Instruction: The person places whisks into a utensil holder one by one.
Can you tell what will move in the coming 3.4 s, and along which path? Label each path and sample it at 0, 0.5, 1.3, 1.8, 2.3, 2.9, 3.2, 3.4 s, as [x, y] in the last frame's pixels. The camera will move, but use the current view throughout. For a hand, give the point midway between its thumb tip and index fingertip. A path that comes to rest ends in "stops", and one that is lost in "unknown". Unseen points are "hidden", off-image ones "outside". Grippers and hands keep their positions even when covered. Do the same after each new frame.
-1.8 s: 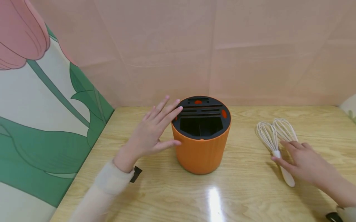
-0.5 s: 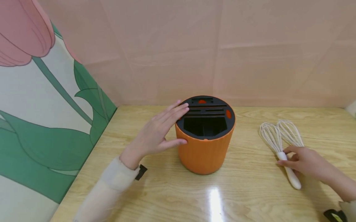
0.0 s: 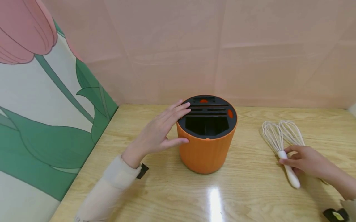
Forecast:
white whisk: [280, 149] [277, 146] [269, 140] [261, 137] [256, 132] [252, 123] [248, 117] [243, 112]
right hand: [288, 157] [285, 153] [275, 147] [270, 144] [264, 142] [258, 135] [253, 129] [248, 124]

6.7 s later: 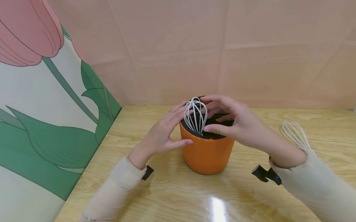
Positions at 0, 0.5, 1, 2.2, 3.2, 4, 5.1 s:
right hand: [209, 115] [220, 118] [236, 127] [282, 129] [312, 130] [319, 139] [316, 152]

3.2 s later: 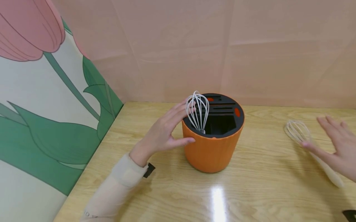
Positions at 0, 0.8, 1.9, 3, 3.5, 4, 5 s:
white whisk: [309, 145] [309, 145] [309, 145] hidden hidden [307, 145] [289, 138]
right hand: [318, 130] [324, 139] [320, 152] unknown

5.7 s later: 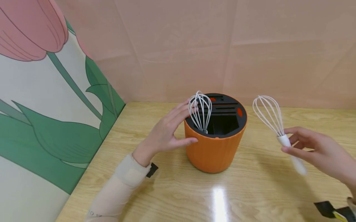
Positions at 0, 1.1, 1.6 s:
white whisk: [281, 134] [266, 120] [257, 112]
right hand: [288, 143] [273, 132] [263, 123]

